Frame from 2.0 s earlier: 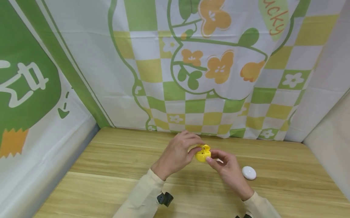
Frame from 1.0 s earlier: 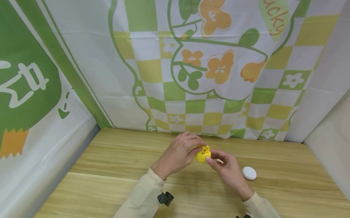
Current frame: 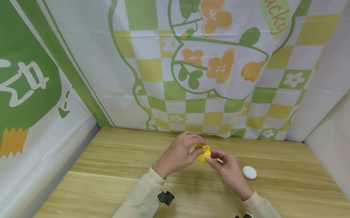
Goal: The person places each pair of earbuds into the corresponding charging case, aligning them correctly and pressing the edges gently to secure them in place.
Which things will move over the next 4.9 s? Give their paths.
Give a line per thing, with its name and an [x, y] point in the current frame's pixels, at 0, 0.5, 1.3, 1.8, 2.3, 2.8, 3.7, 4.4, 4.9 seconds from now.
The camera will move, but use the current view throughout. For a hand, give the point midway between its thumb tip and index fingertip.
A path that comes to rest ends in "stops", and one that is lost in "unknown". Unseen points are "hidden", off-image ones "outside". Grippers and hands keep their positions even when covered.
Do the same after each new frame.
left hand: [201, 147] [200, 147] [201, 147] [200, 151] [201, 153] [201, 152] [192, 141] [192, 146] [195, 147]

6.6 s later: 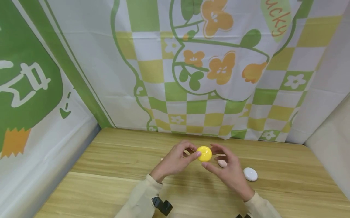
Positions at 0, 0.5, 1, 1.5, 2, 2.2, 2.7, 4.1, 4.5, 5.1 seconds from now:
yellow charging case: [204, 154] [205, 157] [209, 159] [215, 160] [210, 158] [207, 156] [201, 154] [190, 157] stops
left hand: [195, 152] [196, 155] [194, 153] [186, 151] [180, 149] [175, 149] [165, 149] [164, 150] [164, 150] [161, 151]
right hand: [200, 153] [198, 158] [202, 159] [208, 160] [203, 157] [201, 156] [195, 153] [184, 156] [184, 156] [195, 152]

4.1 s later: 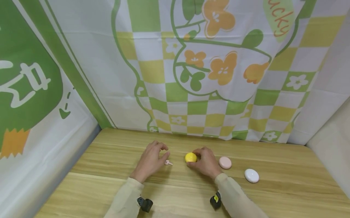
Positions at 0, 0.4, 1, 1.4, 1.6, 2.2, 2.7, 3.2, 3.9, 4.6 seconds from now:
pink charging case: [225, 162] [225, 162] [225, 162] [225, 162] [225, 162] [225, 162] [225, 162] [223, 160] [215, 157] [208, 159]
left hand: [164, 151] [165, 150] [162, 152] [161, 153] [161, 153] [161, 153] [162, 154] [165, 153] [183, 153] [198, 158]
right hand: [185, 157] [185, 157] [195, 153] [212, 155] [216, 156] [218, 161] [218, 163] [216, 159] [209, 156] [202, 160]

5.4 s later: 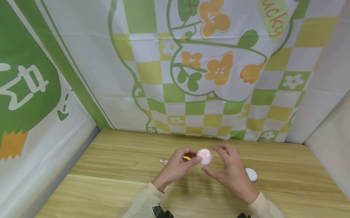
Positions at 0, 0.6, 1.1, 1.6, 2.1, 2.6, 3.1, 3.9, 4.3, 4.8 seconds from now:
left hand: [196, 156] [195, 153] [196, 153] [196, 153] [197, 153] [197, 151] [196, 150] [188, 146] [178, 147] [166, 148]

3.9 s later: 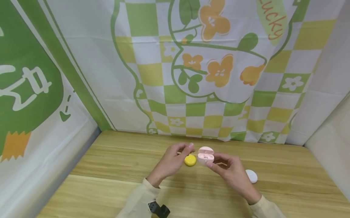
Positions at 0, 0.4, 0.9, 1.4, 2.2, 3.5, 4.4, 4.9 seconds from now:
pink earbud: [164, 162] [164, 162] [164, 162] [164, 162] [164, 162] [165, 161] [166, 158] [172, 155]
left hand: [189, 147] [179, 148] [167, 149] [161, 153] [159, 159] [159, 162] [161, 159] [165, 156]

